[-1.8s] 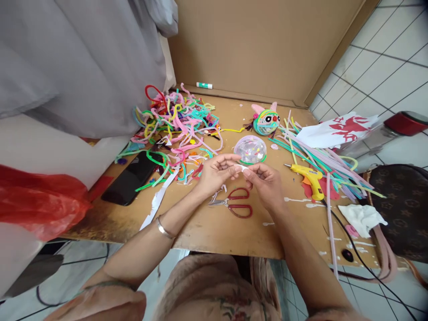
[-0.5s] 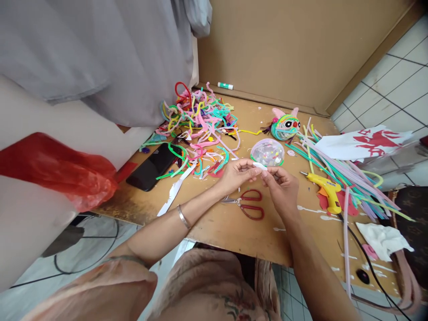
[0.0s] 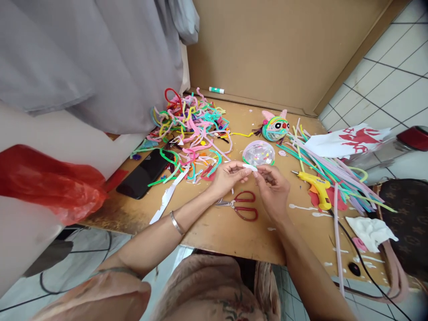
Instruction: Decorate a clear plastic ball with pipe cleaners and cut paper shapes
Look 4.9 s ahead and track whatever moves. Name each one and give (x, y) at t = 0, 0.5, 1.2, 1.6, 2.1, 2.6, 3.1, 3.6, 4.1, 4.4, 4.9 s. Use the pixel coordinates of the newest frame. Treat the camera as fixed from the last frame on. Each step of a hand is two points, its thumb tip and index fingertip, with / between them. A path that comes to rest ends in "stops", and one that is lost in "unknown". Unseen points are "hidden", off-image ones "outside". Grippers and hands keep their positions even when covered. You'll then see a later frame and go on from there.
small white paper oval cutouts: (249, 168) (250, 169) (251, 170) (251, 171) (250, 170) (251, 171) (252, 172) (248, 166) (252, 171) (255, 175) (252, 180)
left hand: (254, 171)/(250, 172) (255, 172)/(250, 173) (251, 169)/(249, 175) (251, 168)/(247, 175) (249, 164)/(247, 179) (249, 166)/(249, 179) (252, 171)/(250, 179) (246, 163)/(246, 172) (251, 168)/(251, 175) (252, 172)/(251, 178) (253, 179)/(249, 182)
right hand: (256, 173)/(255, 172) (259, 176)/(250, 177) (260, 175)/(252, 175) (257, 174)/(253, 165) (260, 176)/(251, 174) (258, 177)/(252, 175) (254, 178)/(251, 176) (252, 178)/(248, 177) (254, 172)/(255, 176) (256, 174)/(258, 177) (252, 178)/(255, 181)

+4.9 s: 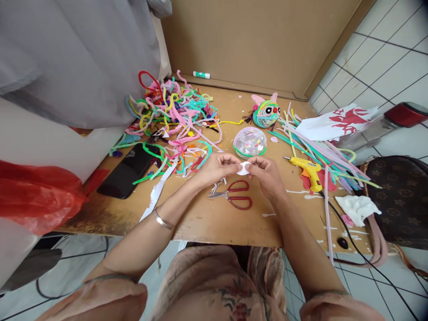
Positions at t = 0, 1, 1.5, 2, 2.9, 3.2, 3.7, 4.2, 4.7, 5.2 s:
small white paper oval cutouts: (244, 169) (244, 167) (244, 166) (247, 162) (247, 162) (246, 162) (227, 137) (222, 134) (241, 159) (244, 164)
white paper trimming scrap: (222, 182) (222, 182) (222, 182) (222, 182) (222, 182) (222, 182) (222, 182) (228, 175) (250, 171) (239, 174)
left hand: (244, 168)/(241, 171) (245, 167)/(242, 168) (241, 167)/(242, 162) (243, 168)/(247, 166) (249, 165)/(243, 165) (247, 164)/(242, 164) (225, 141)/(221, 144) (221, 136)/(217, 139) (237, 160)/(233, 162) (243, 164)/(237, 166)
right hand: (244, 166)/(247, 169) (242, 168)/(246, 168) (246, 163)/(248, 167) (251, 161)/(252, 165) (250, 162)/(251, 165) (249, 162)/(249, 166) (240, 164)/(237, 169) (227, 171)/(229, 175) (245, 159)/(246, 163) (241, 165)/(243, 166)

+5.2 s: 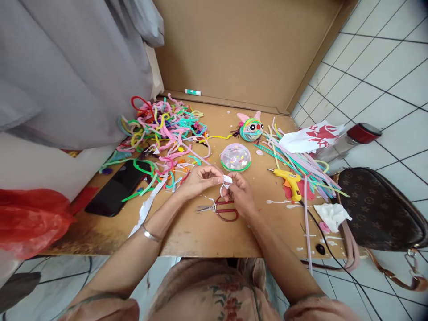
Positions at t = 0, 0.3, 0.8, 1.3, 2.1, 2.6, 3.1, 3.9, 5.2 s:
small white paper oval cutouts: (227, 179) (225, 175) (221, 168) (210, 201) (224, 221) (228, 224) (221, 215) (224, 208) (219, 216)
white paper trimming scrap: (224, 188) (224, 183) (222, 177) (221, 189) stops
left hand: (225, 180)/(221, 181) (224, 175)/(220, 176) (219, 170)/(218, 172) (205, 208)/(210, 206) (221, 227)/(223, 222) (225, 226)/(219, 215) (218, 214)/(209, 209) (224, 209)/(221, 210) (224, 224)/(223, 222)
right hand: (225, 181)/(228, 181) (224, 180)/(227, 179) (226, 181)/(224, 182) (224, 186)/(218, 184) (223, 224)/(226, 218) (228, 230)/(230, 216) (223, 215)/(225, 217) (232, 207)/(230, 210) (223, 221)/(226, 221)

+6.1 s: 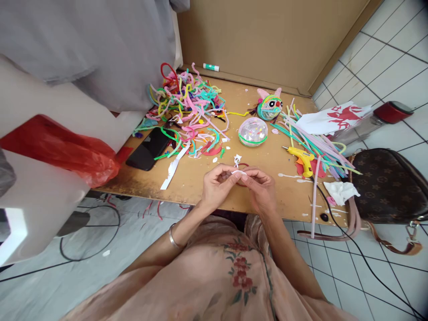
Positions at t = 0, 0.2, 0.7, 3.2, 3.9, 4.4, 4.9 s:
small white paper oval cutouts: (239, 173) (239, 173) (241, 171) (229, 163) hidden hidden hidden
white paper sheet with red print: (333, 119) (333, 119) (333, 119) hidden (299, 119) (286, 144) (232, 153)
left hand: (241, 174)/(239, 174) (241, 174)/(238, 174) (244, 172)/(239, 173) (227, 158)/(221, 157) (254, 176)/(257, 171) (257, 177)/(251, 183) (226, 196)/(223, 203)

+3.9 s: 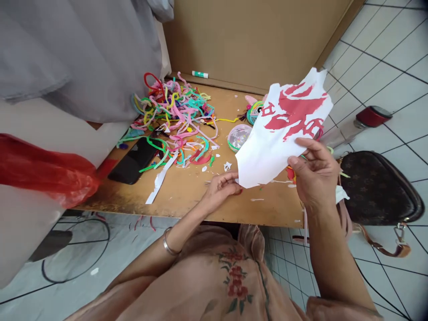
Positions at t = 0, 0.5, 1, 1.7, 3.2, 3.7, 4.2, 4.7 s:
small white paper oval cutouts: hidden hidden hidden (223, 218) (189, 201) (196, 204) (210, 208) (211, 199)
white paper sheet with red print: (284, 127) (273, 153) (219, 165) (221, 179) (216, 176) (215, 176) (215, 176) (218, 176)
left hand: (241, 186)/(246, 180) (245, 187)/(240, 193) (215, 208)/(211, 216) (224, 211)/(222, 218) (201, 193)/(200, 188) (195, 201)/(204, 191) (213, 213)/(210, 201) (214, 200)/(210, 190)
right hand: (287, 158)/(296, 142) (276, 177)/(282, 167) (234, 178)/(227, 168) (238, 198)/(226, 193) (220, 200)/(216, 196) (218, 199)/(218, 203) (219, 198)/(218, 203) (219, 203)/(216, 195)

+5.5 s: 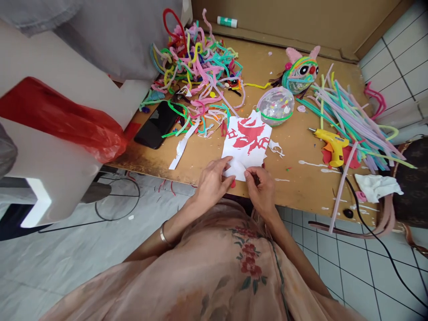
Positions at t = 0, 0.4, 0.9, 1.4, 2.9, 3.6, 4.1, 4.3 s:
white paper sheet with red print: (246, 144) (245, 144) (245, 142) (245, 142) (239, 140) stops
left hand: (232, 177)/(232, 160) (232, 171)/(232, 161) (232, 169)/(232, 172) (234, 177)/(234, 176) (230, 171)/(231, 163) (225, 162)/(226, 161) (229, 176)/(235, 172) (229, 180)/(238, 171)
right hand: (247, 173)/(244, 176) (249, 175)/(247, 178) (258, 172)/(257, 175) (249, 175)/(248, 179) (240, 171)/(235, 171) (243, 161)/(241, 167) (243, 167)/(240, 171) (246, 172)/(239, 171)

